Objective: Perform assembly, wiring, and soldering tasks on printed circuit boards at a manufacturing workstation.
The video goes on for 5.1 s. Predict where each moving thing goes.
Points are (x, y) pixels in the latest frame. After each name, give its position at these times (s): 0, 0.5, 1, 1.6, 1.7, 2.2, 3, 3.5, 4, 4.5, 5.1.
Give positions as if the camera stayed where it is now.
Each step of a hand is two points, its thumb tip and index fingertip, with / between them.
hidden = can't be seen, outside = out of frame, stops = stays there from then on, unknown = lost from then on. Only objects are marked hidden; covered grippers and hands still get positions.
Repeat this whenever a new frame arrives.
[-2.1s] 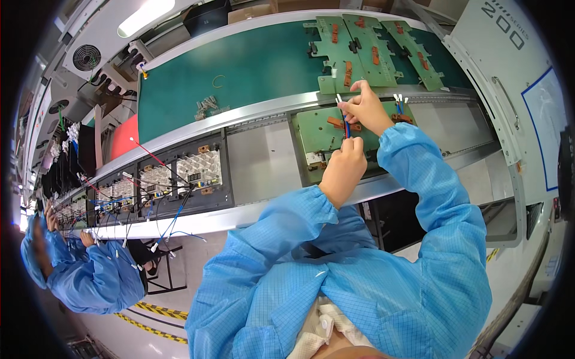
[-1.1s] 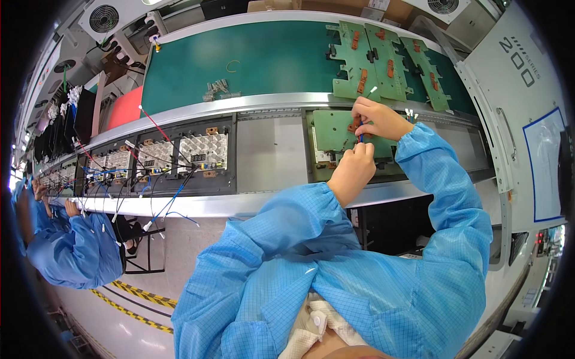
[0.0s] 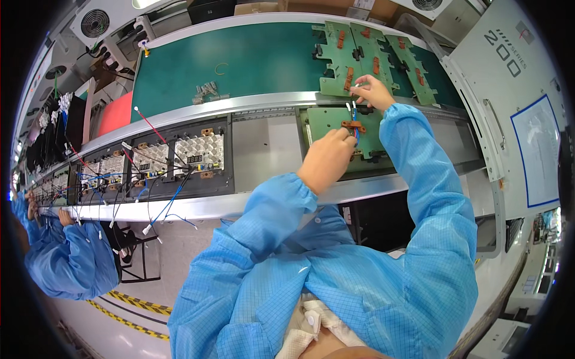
bundle of red, blue and black wires: (355, 128) (355, 132) (354, 133) (353, 132) (354, 133) (353, 134) (358, 138) (370, 136) (370, 136) (370, 136) hidden
left hand: (350, 152)/(351, 146) (347, 149)/(343, 146) (335, 150)/(336, 141) (339, 149)/(340, 146) (339, 150)/(338, 147) (337, 160)/(331, 156) (303, 213)/(309, 209) (295, 202)/(297, 183) (324, 197)/(319, 177) (369, 186)/(364, 180) (233, 263)/(236, 251)
right hand: (352, 89)/(356, 84) (348, 97)/(348, 89) (351, 95)/(349, 87) (349, 95)/(347, 87) (351, 96)/(349, 88) (355, 100)/(351, 98) (360, 133)/(359, 123) (397, 134)/(394, 122) (327, 194)/(319, 178) (350, 147)/(348, 145) (398, 128)/(399, 132)

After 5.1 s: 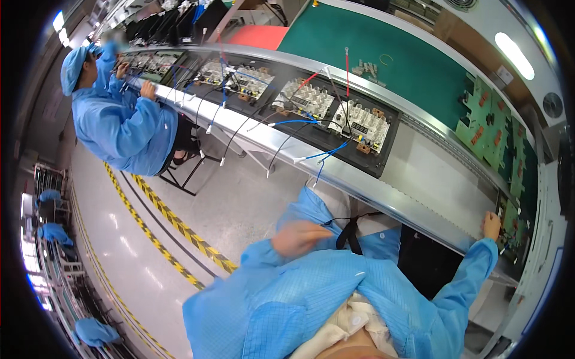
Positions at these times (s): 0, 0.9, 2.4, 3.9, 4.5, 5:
black tray with wired circuit boards: (331, 115) (346, 122) (386, 148) stops
blue wire with white connector: hidden (278, 94) (300, 106) hidden (391, 149) (391, 149)
blue wire with ring terminal: (293, 121) (293, 121) (293, 121) hidden (340, 111) (365, 112)
left hand: (315, 240)/(328, 233) (250, 165)/(246, 151) (305, 107)/(312, 91) (351, 119)/(352, 112) (338, 122)/(343, 112) (361, 121)/(354, 114)
right hand: (487, 210)/(485, 214) (399, 147)/(391, 164) (438, 169)/(438, 165) (355, 101)/(354, 101) (467, 108)/(463, 99) (472, 187)/(469, 181)

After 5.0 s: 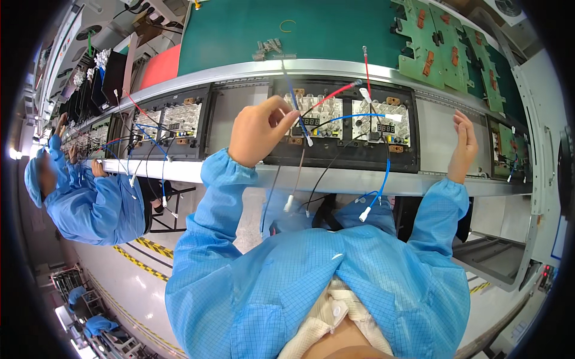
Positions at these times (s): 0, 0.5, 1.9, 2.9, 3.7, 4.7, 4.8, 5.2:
blue wire with ring terminal: (296, 103) (295, 93) (315, 144) stops
red wire with ring terminal: (332, 94) (332, 94) (332, 94) (258, 134) (268, 128) (284, 130) stops
left hand: (297, 114)/(285, 109) (307, 109)/(297, 115) (280, 122)/(285, 115) (280, 127)/(282, 122) (281, 126)/(290, 121) (232, 70)/(237, 57) (248, 66)/(252, 55) (252, 88)/(261, 82)
right hand: (462, 121)/(454, 115) (459, 121)/(452, 117) (443, 120)/(437, 116) (429, 121)/(423, 119) (407, 135)/(392, 128) (442, 108)/(438, 94) (443, 112)/(438, 99) (433, 90)/(424, 87)

